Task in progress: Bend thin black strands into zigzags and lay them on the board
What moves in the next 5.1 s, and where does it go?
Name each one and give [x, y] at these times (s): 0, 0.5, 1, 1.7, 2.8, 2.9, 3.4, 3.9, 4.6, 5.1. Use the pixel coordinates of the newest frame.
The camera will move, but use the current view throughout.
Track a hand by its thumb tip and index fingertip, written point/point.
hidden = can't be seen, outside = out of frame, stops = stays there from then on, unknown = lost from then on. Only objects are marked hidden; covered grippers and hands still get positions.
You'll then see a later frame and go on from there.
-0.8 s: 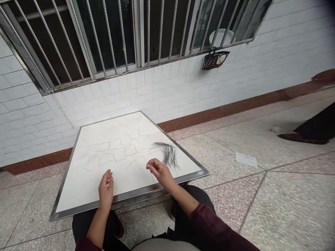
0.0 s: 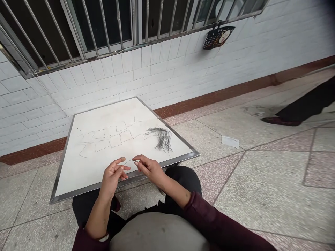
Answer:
thin black strand: [130, 160] [131, 172] [140, 160] [129, 172] [129, 172] [129, 173] [126, 175] [126, 174] [126, 176] [128, 177]
left hand: [125, 165]/[125, 158] [130, 172]/[132, 162] [114, 168]/[114, 159] [125, 169]/[122, 158] [128, 168]/[124, 160] [126, 167]/[121, 159] [123, 167]/[119, 162] [122, 168]/[118, 162] [124, 170]/[120, 163] [129, 174]/[126, 166]
right hand: [136, 163]/[133, 161] [135, 172]/[131, 173] [144, 159]/[142, 161] [133, 172]/[132, 169] [130, 172]/[130, 174] [129, 174]/[129, 175] [128, 178]/[128, 177] [130, 180]/[128, 177] [130, 183]/[127, 179] [134, 183]/[130, 185]

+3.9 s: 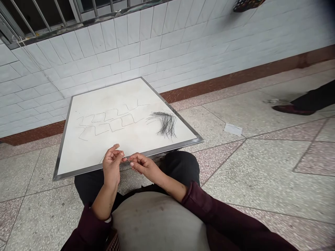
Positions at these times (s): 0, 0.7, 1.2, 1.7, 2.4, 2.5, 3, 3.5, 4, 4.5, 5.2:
thin black strand: [126, 158] [126, 160] [128, 160] [126, 157] [130, 157] [130, 157] [130, 157] [131, 158] [138, 159] [125, 161] [126, 158]
left hand: [123, 151]/[118, 146] [125, 153]/[120, 147] [130, 157]/[126, 149] [124, 153]/[119, 146] [131, 157]/[127, 147] [131, 157]/[127, 147] [133, 158]/[128, 148] [136, 161]/[131, 150] [137, 163]/[132, 151] [139, 166]/[137, 169] [122, 157]/[121, 147]
right hand: [130, 163]/[128, 160] [130, 165]/[127, 162] [134, 166]/[130, 168] [135, 156]/[136, 143] [134, 155]/[132, 154] [133, 155]/[131, 154] [138, 151]/[133, 152] [141, 151]/[135, 151] [142, 148]/[138, 146] [126, 158]/[122, 158] [129, 157]/[126, 158]

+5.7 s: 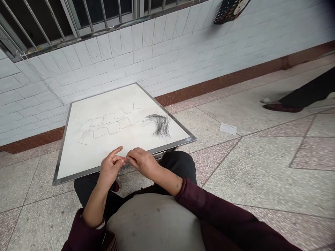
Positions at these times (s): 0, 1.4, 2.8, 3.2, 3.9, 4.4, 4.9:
thin black strand: [127, 160] [123, 158] stops
left hand: [124, 158]/[122, 147] [121, 158]/[115, 147] [120, 158]/[119, 148] [119, 157]/[116, 145] [118, 155]/[114, 144] [118, 155]/[114, 144] [119, 158]/[117, 145]
right hand: [129, 157]/[128, 159] [126, 160]/[125, 159] [125, 160]/[125, 162] [127, 158]/[124, 158] [125, 156]/[124, 156] [127, 155]/[125, 155] [125, 157]/[122, 156]

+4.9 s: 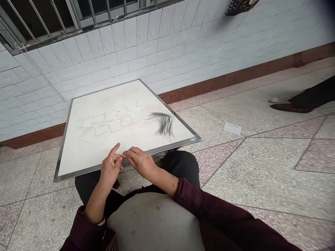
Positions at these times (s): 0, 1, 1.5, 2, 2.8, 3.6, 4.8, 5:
thin black strand: [123, 155] [124, 156] [130, 147] [127, 156] [128, 156] [121, 154] [124, 150] [123, 147]
left hand: [121, 157]/[119, 144] [120, 162]/[125, 149] [111, 159]/[107, 147] [134, 160]/[126, 148] [122, 156]/[119, 147] [123, 153]/[120, 145] [129, 152]/[125, 143] [130, 151]/[127, 143]
right hand: [127, 156]/[124, 155] [129, 158]/[125, 159] [137, 148]/[134, 148] [131, 154]/[130, 154] [142, 145]/[140, 148] [131, 159]/[128, 162] [135, 155]/[132, 156] [136, 154]/[135, 155]

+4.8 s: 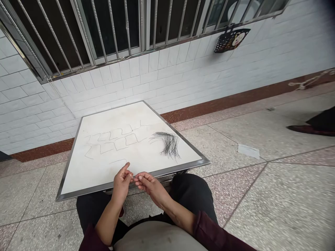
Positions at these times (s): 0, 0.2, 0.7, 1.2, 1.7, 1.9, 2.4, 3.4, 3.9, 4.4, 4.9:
thin black strand: [128, 169] [128, 166] [135, 152] [144, 130] [145, 129] [145, 129] [145, 130] [144, 130] [144, 130] [145, 129] [141, 133]
left hand: [133, 172]/[130, 162] [134, 171]/[131, 162] [126, 169]/[125, 165] [108, 169]/[107, 166] [109, 170]/[109, 168] [110, 169]/[109, 167] [110, 170]/[110, 168] [110, 170]/[110, 168] [127, 154]/[128, 150] [140, 133]/[136, 128] [141, 132]/[136, 129]
right hand: [139, 175]/[137, 177] [140, 174]/[139, 176] [146, 163]/[145, 164] [148, 137]/[149, 138] [148, 133]/[149, 134] [149, 132]/[149, 131] [151, 133]/[156, 130] [156, 134]/[157, 127] [150, 134]/[147, 134] [148, 133]/[147, 135] [144, 133]/[141, 134]

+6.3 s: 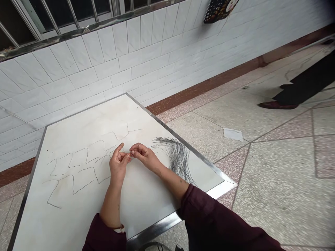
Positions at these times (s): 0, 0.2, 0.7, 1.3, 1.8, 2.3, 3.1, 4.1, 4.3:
thin black strand: [129, 153] [130, 153] [131, 155] [132, 154] [134, 155] [133, 141] [134, 142] [137, 146] [137, 145]
left hand: [130, 153]/[124, 144] [131, 154]/[124, 143] [132, 155]/[123, 144] [131, 155]/[123, 144] [127, 152]/[119, 144] [121, 152]/[118, 146] [131, 148]/[132, 140] [135, 146]/[134, 137] [133, 146]/[132, 134]
right hand: [132, 151]/[131, 151] [132, 151]/[131, 151] [132, 151]/[133, 152] [136, 146]/[136, 148] [139, 142]/[141, 144] [142, 142]/[143, 137] [141, 147]/[136, 147] [142, 148]/[137, 149] [141, 147]/[138, 149]

